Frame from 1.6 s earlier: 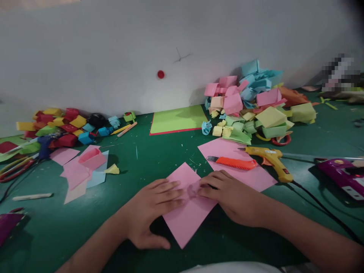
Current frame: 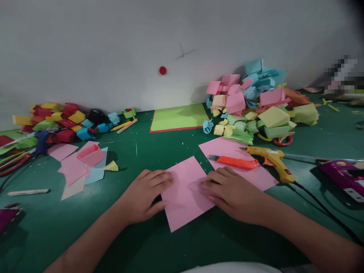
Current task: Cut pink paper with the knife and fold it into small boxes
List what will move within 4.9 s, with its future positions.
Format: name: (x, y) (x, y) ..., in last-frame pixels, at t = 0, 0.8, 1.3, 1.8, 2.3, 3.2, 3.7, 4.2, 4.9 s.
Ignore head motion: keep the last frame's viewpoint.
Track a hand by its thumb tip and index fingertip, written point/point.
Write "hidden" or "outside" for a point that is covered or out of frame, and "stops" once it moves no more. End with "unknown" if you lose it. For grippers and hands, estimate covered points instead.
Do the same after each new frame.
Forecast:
pink square paper sheet: (185, 191) (188, 188) (189, 189) (189, 190) (187, 187) (188, 191) (188, 186) (187, 182) (185, 178)
left hand: (170, 204)/(176, 183) (177, 222)/(189, 196) (171, 209)/(187, 197) (169, 210)/(185, 199) (173, 213)/(184, 188) (167, 204)/(183, 191) (171, 206)/(188, 195) (167, 192)/(181, 179) (173, 196)/(179, 179)
right hand: (212, 195)/(201, 191) (209, 200)/(204, 200) (209, 203)/(201, 202) (219, 210)/(197, 196) (209, 205)/(197, 196) (210, 213)/(198, 200) (209, 194)/(201, 195) (208, 184)/(194, 176) (201, 192)/(191, 179)

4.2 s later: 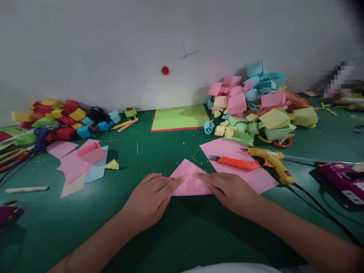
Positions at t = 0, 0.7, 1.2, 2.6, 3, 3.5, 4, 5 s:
left hand: (169, 191)/(183, 178) (174, 196)/(181, 179) (174, 200)/(187, 191) (179, 209)/(193, 193) (180, 211)/(192, 192) stops
right hand: (210, 184)/(195, 176) (202, 192)/(193, 179) (206, 202)/(197, 186) (207, 198)/(193, 174) stops

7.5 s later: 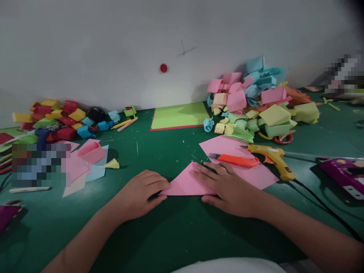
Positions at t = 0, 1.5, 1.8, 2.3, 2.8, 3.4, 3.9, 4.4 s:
left hand: (165, 194)/(171, 189) (160, 193)/(170, 195) (160, 194)/(178, 198) (165, 200)/(179, 197) (161, 190)/(170, 192) (154, 191)/(162, 194) (161, 187)/(164, 183) (162, 186)/(165, 181)

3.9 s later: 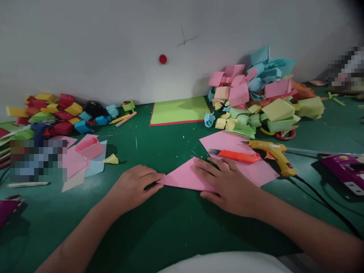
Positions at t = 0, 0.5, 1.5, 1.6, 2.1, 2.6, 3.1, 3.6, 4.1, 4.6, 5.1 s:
left hand: (160, 182)/(164, 178) (161, 182)/(164, 176) (153, 185)/(158, 187) (151, 185)/(159, 186) (159, 188)/(159, 192) (156, 189)/(169, 186) (152, 187)/(163, 190) (152, 187)/(163, 190) (152, 184)/(162, 187) (160, 185)/(165, 176) (162, 180)/(162, 180)
right hand: (203, 191)/(193, 167) (202, 190)/(194, 167) (202, 188)/(193, 168) (202, 188)/(194, 168) (202, 188)/(194, 169) (201, 186)/(193, 169) (174, 206)/(166, 185) (186, 197)/(188, 191) (228, 200)/(225, 203) (239, 198)/(231, 196) (214, 178)/(209, 169)

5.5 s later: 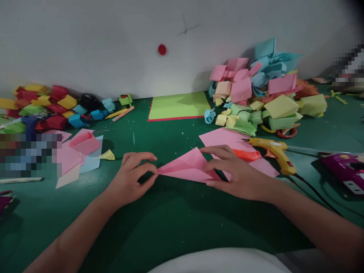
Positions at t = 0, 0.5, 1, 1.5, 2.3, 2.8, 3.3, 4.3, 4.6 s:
pink square paper sheet: (192, 167) (189, 171) (188, 164) (186, 163) (182, 169) (182, 170) (182, 173) (184, 175) (184, 177)
left hand: (153, 172)/(155, 175) (155, 180)/(166, 171) (156, 178)/(164, 174) (160, 183)/(161, 178) (165, 172)/(164, 172) (162, 172)/(160, 173) (162, 171)/(162, 175) (162, 172)/(163, 172) (160, 171)/(160, 173)
right hand: (208, 182)/(204, 176) (210, 182)/(203, 181) (211, 187)/(202, 175) (213, 164)/(208, 168) (204, 170)/(222, 178) (202, 167)/(211, 173) (201, 166)/(209, 170) (201, 168)/(208, 174) (205, 169)/(203, 170)

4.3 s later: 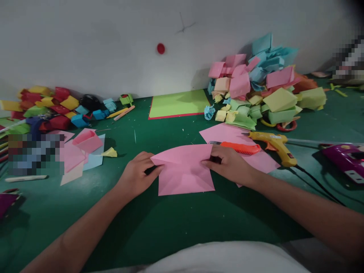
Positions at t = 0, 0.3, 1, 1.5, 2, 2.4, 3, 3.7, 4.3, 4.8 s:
pink square paper sheet: (184, 168) (185, 171) (182, 173) (182, 169) (184, 165) (185, 164) (185, 163) (185, 157) (180, 157) (183, 173)
left hand: (163, 166)/(164, 166) (161, 165)/(161, 168) (152, 168)/(169, 167) (170, 183)/(174, 162) (169, 185)/(176, 165) (165, 176)/(175, 163) (164, 173)/(175, 157) (163, 167)/(163, 155) (185, 169)/(189, 160) (165, 168)/(173, 169)
right hand: (202, 161)/(209, 167) (205, 162)/(203, 164) (213, 161)/(194, 167) (203, 180)/(191, 162) (208, 164)/(195, 164) (210, 161)/(196, 163) (209, 160)/(194, 158) (208, 162)/(200, 158) (203, 164)/(201, 164) (211, 162)/(199, 142)

